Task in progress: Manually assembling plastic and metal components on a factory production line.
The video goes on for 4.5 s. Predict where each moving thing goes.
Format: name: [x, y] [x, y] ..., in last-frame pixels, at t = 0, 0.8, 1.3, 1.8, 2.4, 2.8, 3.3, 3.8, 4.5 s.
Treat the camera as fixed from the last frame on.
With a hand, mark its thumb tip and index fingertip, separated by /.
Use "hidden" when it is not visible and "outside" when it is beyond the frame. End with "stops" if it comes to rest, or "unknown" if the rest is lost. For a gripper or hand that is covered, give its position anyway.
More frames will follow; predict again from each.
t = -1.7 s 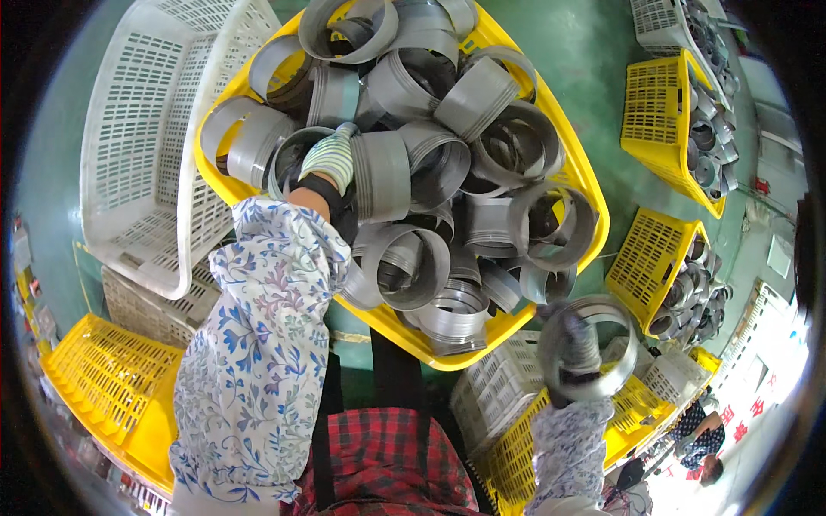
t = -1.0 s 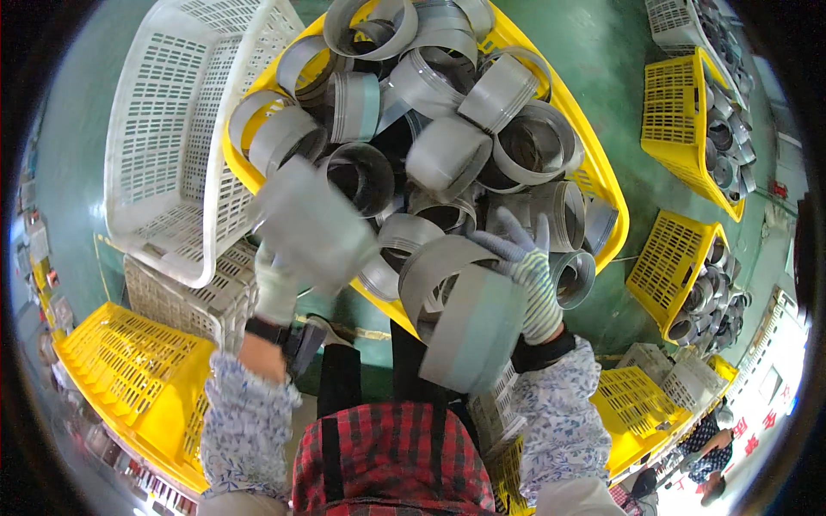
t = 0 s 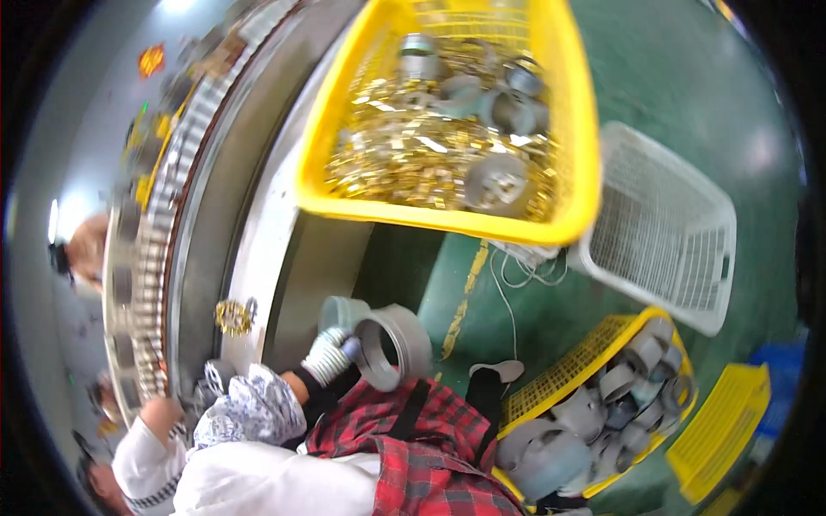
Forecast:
teal plastic ring: [342, 313] [333, 218] [318, 237] [366, 203] [305, 230] stops
gray plastic ring: [391, 346] [407, 205] [388, 231] [381, 204] stops
gray plastic ring: hidden [514, 216] [479, 207] [509, 187] stops
teal plastic ring: [522, 241] [493, 321] [466, 299] [506, 277] [522, 221] [486, 207] [522, 197] [562, 219] [562, 219]
gray plastic ring: hidden [491, 295] [461, 290] [471, 265] [413, 258] [384, 256] [436, 274] [531, 288] [490, 233]
toothed metal wheel fixture: [235, 316] [235, 316] [235, 316] [235, 316] [235, 316] [235, 316] [235, 316] [235, 316] [293, 253]
left hand: [361, 339]/[362, 336] [373, 210]/[364, 207] [354, 234]/[343, 233] [374, 229]/[378, 191] [378, 290]/[396, 279] [355, 296]/[364, 286] [398, 252]/[400, 269] [497, 264]/[501, 258] [281, 264]/[268, 244]
right hand: [513, 399]/[513, 394] [498, 290]/[496, 271] [464, 269]/[463, 256] [524, 258]/[515, 234] [531, 243]/[538, 240] [493, 218]/[498, 232] [537, 202]/[549, 204] [553, 298]/[571, 273] [521, 250]/[530, 229]

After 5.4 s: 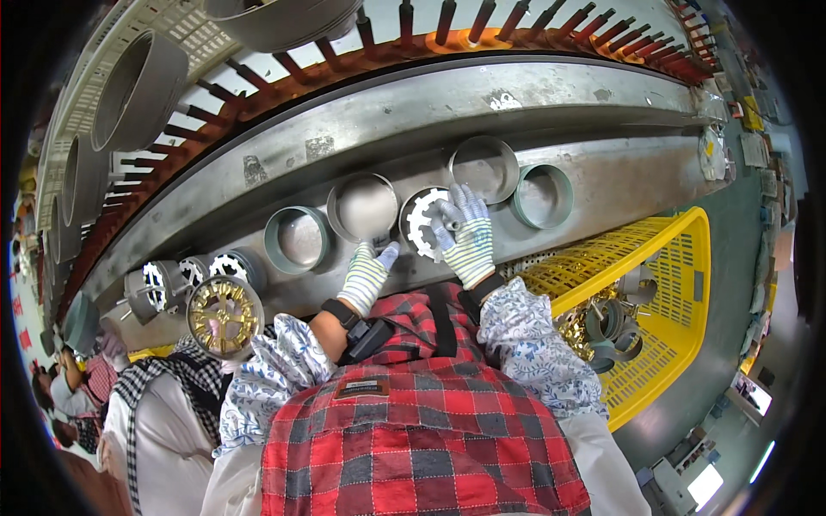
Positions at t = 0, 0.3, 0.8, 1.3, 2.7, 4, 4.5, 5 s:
gray plastic ring: [363, 208] [363, 208] [363, 208] [363, 208] [363, 208] [363, 208] [363, 208] [443, 254]
gray plastic ring: [430, 223] [438, 229] [439, 227] [436, 224] [649, 103] hidden hidden hidden
toothed metal wheel fixture: hidden hidden hidden hidden hidden hidden [640, 283] [478, 232]
left hand: [394, 243]/[386, 228] [423, 246]/[413, 231] [419, 239]/[407, 217] [414, 237]/[403, 215] [346, 206]/[349, 180] [405, 258]/[418, 246] [439, 238]/[443, 211] [454, 242]/[428, 220]
right hand: [435, 226]/[441, 208] [439, 232]/[446, 213] [441, 227]/[447, 210] [438, 222]/[444, 208] [583, 79]/[568, 67] [569, 324]/[565, 321] [646, 292]/[652, 280] [486, 231]/[497, 223]

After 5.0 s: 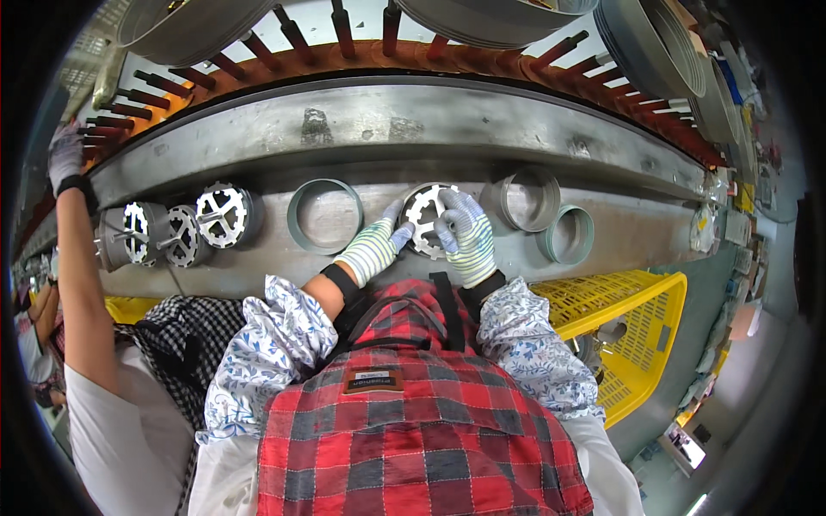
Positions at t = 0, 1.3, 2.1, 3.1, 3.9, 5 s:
teal plastic ring: [325, 217] [325, 217] [325, 217] [325, 217] [410, 223] [428, 226]
gray plastic ring: [432, 218] [431, 224] [433, 222] [217, 248] hidden hidden
toothed metal wheel fixture: [432, 221] [433, 218] [428, 224] [215, 268] hidden hidden
left hand: [409, 227]/[395, 201] [414, 225]/[407, 195] [404, 220]/[395, 201] [225, 255]/[241, 253] [370, 221]/[360, 206] [406, 232]/[394, 205]
right hand: [435, 223]/[445, 218] [434, 215]/[437, 200] [433, 215]/[435, 199] [635, 351]/[635, 343] [542, 369]/[544, 353] [426, 230]/[441, 221]

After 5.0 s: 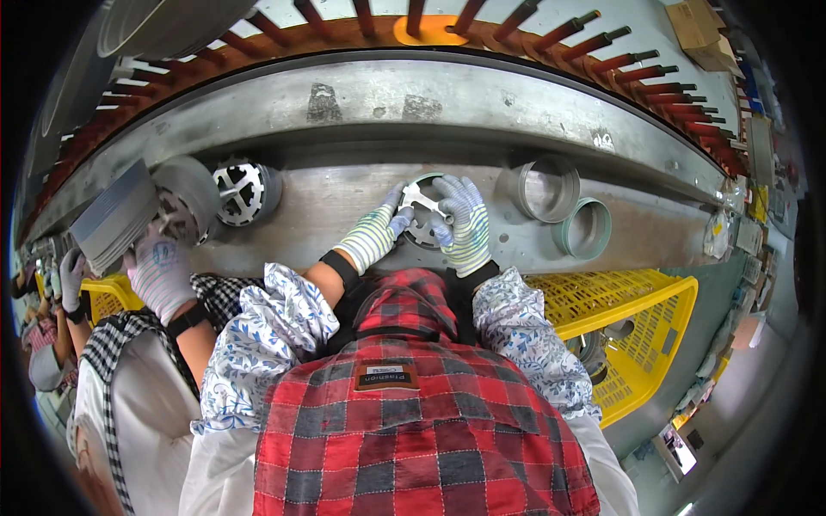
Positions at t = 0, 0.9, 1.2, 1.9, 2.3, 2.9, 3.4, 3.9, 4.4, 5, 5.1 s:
teal plastic ring: [429, 209] [452, 218] [452, 218] [452, 218] [475, 200] [460, 200] [462, 202] [466, 202] [453, 192] [482, 220] [488, 224]
toothed metal wheel fixture: hidden hidden hidden [556, 314] [473, 248] [459, 202] [461, 204] [462, 203] [448, 187] [480, 218] [484, 223]
left hand: [408, 213]/[399, 184] outside outside [524, 292]/[506, 262] [453, 236]/[456, 203] [440, 209]/[436, 176] [443, 207]/[441, 176] [442, 198]/[440, 175] [423, 190]/[412, 155] [461, 216]/[470, 203] [466, 225]/[486, 207]
right hand: [427, 213]/[443, 204] [654, 328]/[659, 320] [550, 361]/[561, 346] [561, 347]/[577, 340] [472, 270]/[501, 215] [462, 207]/[471, 203] [467, 202]/[475, 199] [469, 205]/[476, 191] [556, 279]/[572, 262] [586, 344]/[600, 334] [600, 346]/[610, 337]

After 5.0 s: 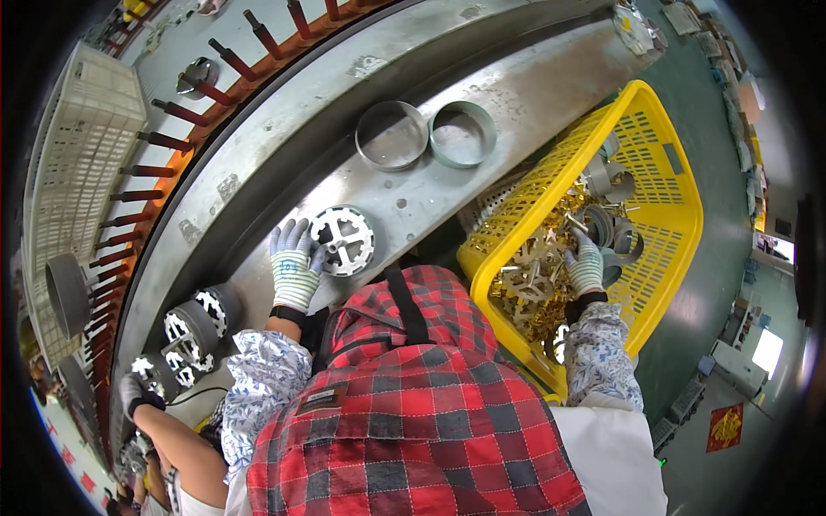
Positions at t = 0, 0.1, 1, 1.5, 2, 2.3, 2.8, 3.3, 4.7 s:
teal plastic ring: [342, 240] [345, 240] [249, 282] stops
gray plastic ring: [392, 135] [392, 135] [383, 142] [327, 205] [334, 218] [337, 218] [338, 217] [333, 218] [323, 214]
toothed metal wheel fixture: [341, 240] [343, 241] [242, 284] stops
toothed metal wheel fixture: hidden hidden [419, 182] [360, 224] [349, 228] [349, 226] [350, 225] [345, 222] [332, 220]
left hand: [320, 252]/[316, 239] [328, 256]/[326, 231] [380, 192]/[388, 178] [334, 253]/[329, 236] [332, 238]/[315, 221] [333, 233]/[316, 217] [333, 229]/[317, 217] [322, 233]/[307, 222] [344, 236]/[336, 230]
right hand: [571, 251]/[577, 230] [585, 241]/[588, 224] [439, 142]/[429, 147] [364, 180]/[363, 182] [355, 195]/[353, 186] [355, 193]/[355, 185] [357, 193]/[356, 186] [406, 173]/[405, 174] [356, 199]/[355, 193]

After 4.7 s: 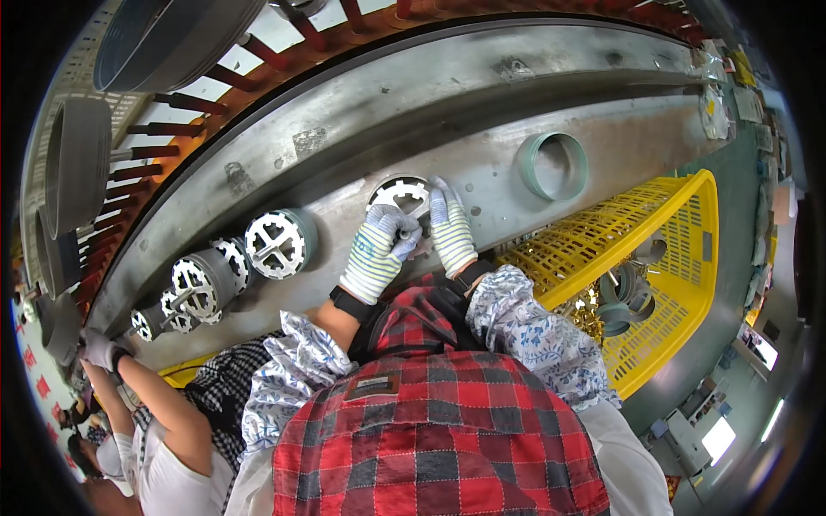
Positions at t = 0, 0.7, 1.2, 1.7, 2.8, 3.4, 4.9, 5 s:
gray plastic ring: [403, 210] [399, 209] [399, 210] [403, 213] [398, 220] [401, 222] [297, 240] [318, 228]
toothed metal wheel fixture: [401, 209] [397, 207] [398, 208] [403, 215] [398, 222] [401, 225] [291, 247] [304, 235]
left hand: [414, 235]/[409, 228] [419, 230]/[412, 221] [418, 230]/[411, 222] [404, 236]/[396, 188] [413, 240]/[398, 215] [409, 240]/[397, 216] [288, 231]/[278, 201] [424, 211]/[450, 192]
right hand: [434, 193]/[431, 181] [435, 187]/[431, 181] [432, 187]/[429, 180] [429, 187]/[422, 180] [422, 201]/[415, 195] [418, 194]/[417, 188] [586, 288]/[586, 286] [602, 291]/[602, 290]

